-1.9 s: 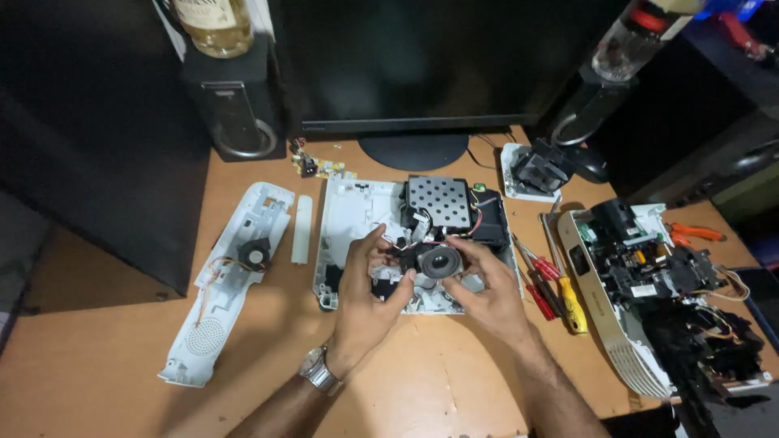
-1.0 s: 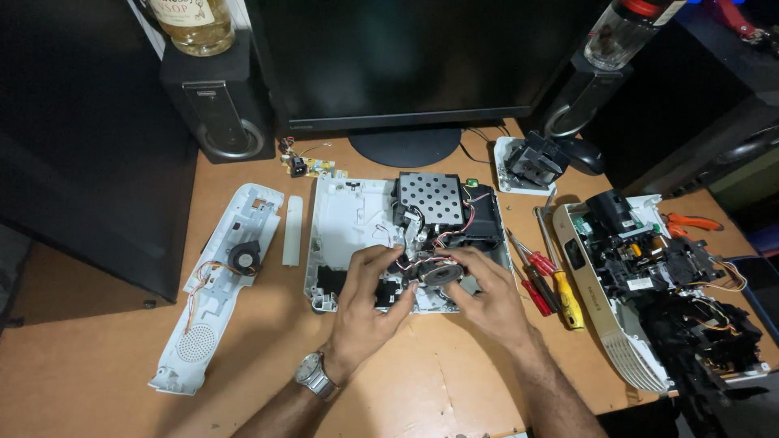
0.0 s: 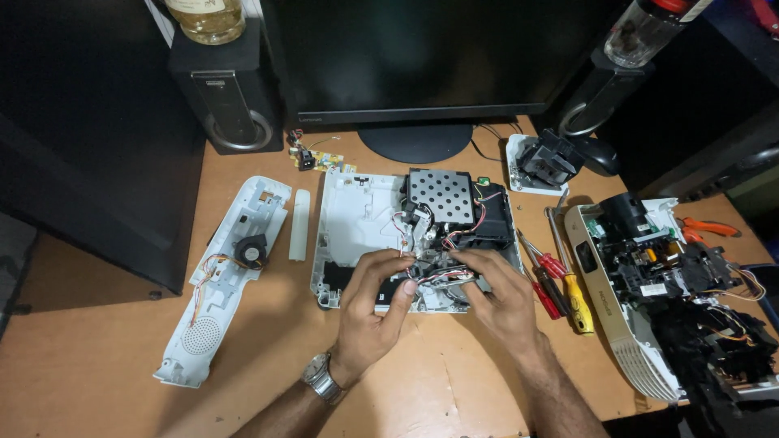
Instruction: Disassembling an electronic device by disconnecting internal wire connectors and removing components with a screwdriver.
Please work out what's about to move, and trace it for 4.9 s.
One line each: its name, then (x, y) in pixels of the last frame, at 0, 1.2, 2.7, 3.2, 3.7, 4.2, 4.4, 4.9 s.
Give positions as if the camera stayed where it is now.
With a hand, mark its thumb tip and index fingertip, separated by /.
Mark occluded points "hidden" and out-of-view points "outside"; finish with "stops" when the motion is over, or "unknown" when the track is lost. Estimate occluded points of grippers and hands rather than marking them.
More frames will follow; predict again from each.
black projector lens assembly with wires: (438, 273) (438, 270) (446, 263) (483, 243) (463, 276) (464, 294) (461, 291) (462, 297)
left hand: (408, 282)/(408, 262) (404, 277)/(403, 272) (403, 263)/(415, 254) (404, 272)/(408, 257) (447, 297)/(437, 260) (431, 295)/(443, 281) (425, 296)/(440, 282) (427, 301)/(439, 286)
right hand: (462, 277)/(457, 254) (453, 279)/(451, 249) (456, 284)/(459, 250) (486, 269)/(495, 239) (472, 289)/(473, 261) (476, 305)/(467, 266) (478, 330)/(464, 257) (479, 328)/(467, 262)

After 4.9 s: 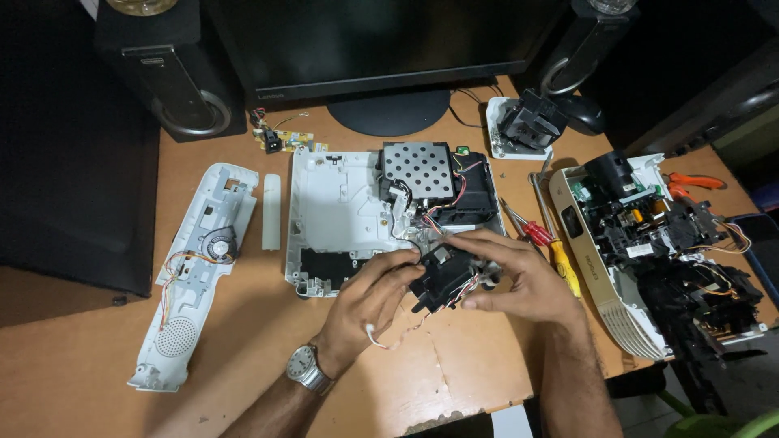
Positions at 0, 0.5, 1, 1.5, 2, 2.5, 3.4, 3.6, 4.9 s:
black projector lens assembly with wires: (446, 277) (479, 317) (506, 310) (476, 312) (456, 303) (460, 300) (461, 302) (461, 303) (472, 304)
left hand: (409, 284)/(420, 268) (441, 312)/(448, 281) (464, 291)/(466, 268) (444, 290)/(464, 285) (446, 292)/(454, 283) (453, 292)/(461, 281) (450, 277)/(469, 280) (443, 275)/(465, 274) (467, 292)/(456, 298)
right hand: (465, 307)/(449, 240) (496, 347)/(492, 281) (514, 343)/(520, 286) (483, 348)/(489, 288) (471, 335)/(477, 282) (473, 332)/(478, 280) (472, 335)/(479, 279) (471, 336)/(478, 279) (464, 336)/(476, 286)

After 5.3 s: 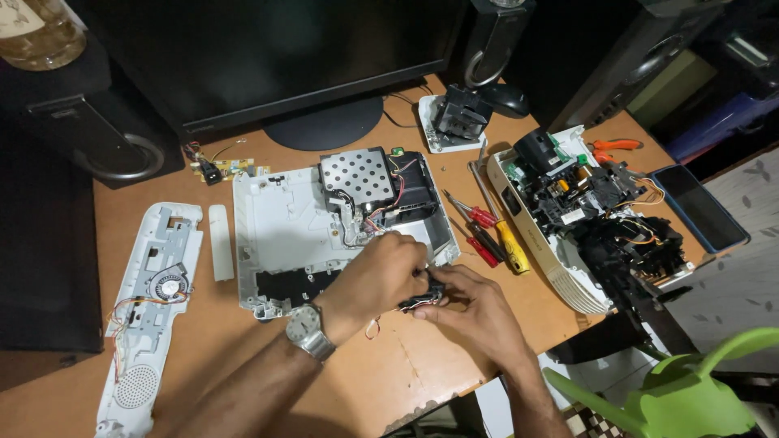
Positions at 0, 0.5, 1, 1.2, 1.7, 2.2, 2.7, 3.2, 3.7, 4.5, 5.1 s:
black projector lens assembly with wires: (426, 290) (418, 288) (426, 286) (424, 286) (421, 289) (424, 285) (416, 288) (411, 283) stops
left hand: (422, 275)/(405, 284) (413, 271)/(420, 274) (417, 284)/(406, 288) (411, 281)/(402, 290) (406, 282)/(400, 293) (412, 282)/(407, 287) (419, 282)/(416, 273) (419, 279)/(419, 268) stops
right hand: (420, 317)/(429, 271) (418, 313)/(429, 266) (417, 314)/(429, 272) (416, 316)/(428, 274) (414, 317)/(427, 275) (416, 315)/(428, 274) (420, 315)/(429, 273) (461, 248)/(458, 244) (445, 165)/(442, 162) (450, 168)/(445, 162) (432, 270)/(424, 265)

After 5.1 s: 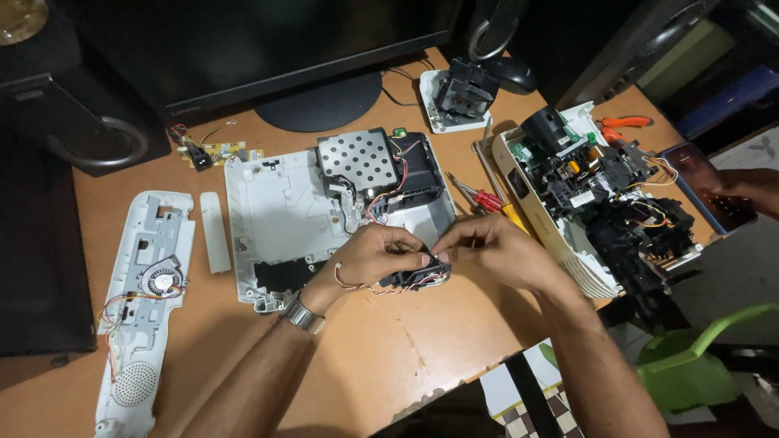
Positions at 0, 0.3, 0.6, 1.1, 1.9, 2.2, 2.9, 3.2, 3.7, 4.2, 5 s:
screwdriver with translucent red handle: (482, 198) (482, 198) (482, 198) (482, 198) (482, 198) (482, 198) (502, 189) (492, 245) (469, 255) (464, 256) (446, 257)
right hand: (438, 259)/(430, 254) (437, 258)/(429, 252) (440, 259)/(433, 253) (438, 260)/(434, 249) (495, 240)/(496, 227) (496, 224)/(498, 213) (494, 199)/(503, 184) (485, 265)/(496, 235) (471, 267)/(475, 234) (465, 267)/(465, 234) (455, 272)/(440, 250)

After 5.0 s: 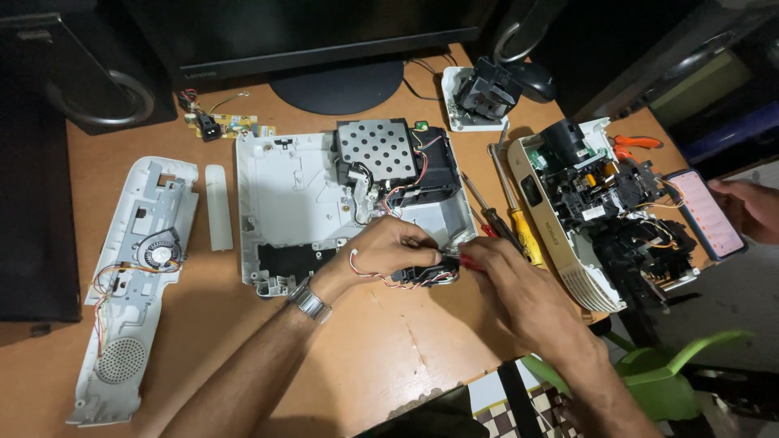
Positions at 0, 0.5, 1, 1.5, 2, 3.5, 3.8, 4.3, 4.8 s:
right hand: (475, 276)/(462, 252) (465, 280)/(461, 258) (445, 280)/(481, 264) (468, 277)/(478, 268) (463, 277)/(495, 284) (466, 281)/(490, 283) (461, 288)/(472, 277) (462, 275)/(495, 281) (470, 289)/(466, 276)

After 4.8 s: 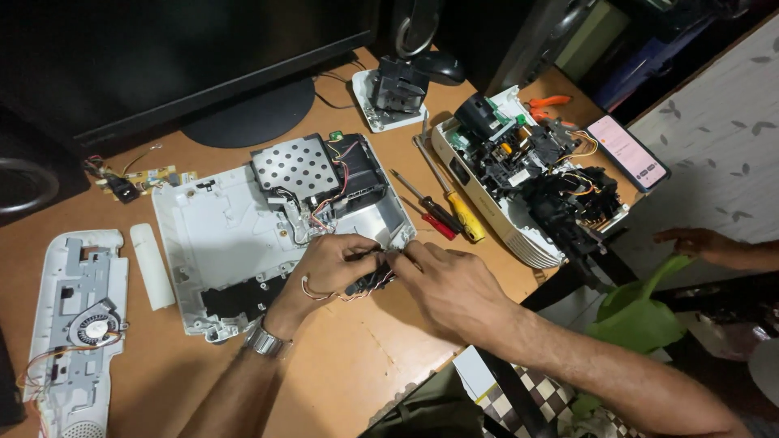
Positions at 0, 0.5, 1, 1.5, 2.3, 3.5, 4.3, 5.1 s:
screwdriver with translucent red handle: (404, 261) (399, 262) (402, 261) (402, 267) (403, 271) (407, 283) (421, 162) (423, 168)
left hand: (387, 262)/(383, 252) (384, 261)/(382, 248) (387, 271)/(384, 252) (385, 272)/(380, 250) (384, 279)/(380, 252) (382, 272)/(382, 246) (367, 254)/(374, 242) (375, 269)/(376, 247)
right hand: (406, 277)/(403, 266) (401, 278)/(415, 270) (407, 279)/(419, 267) (402, 281)/(415, 271) (404, 283)/(414, 271) (410, 265)/(393, 261) (415, 179)/(419, 162) (418, 177)/(419, 154)

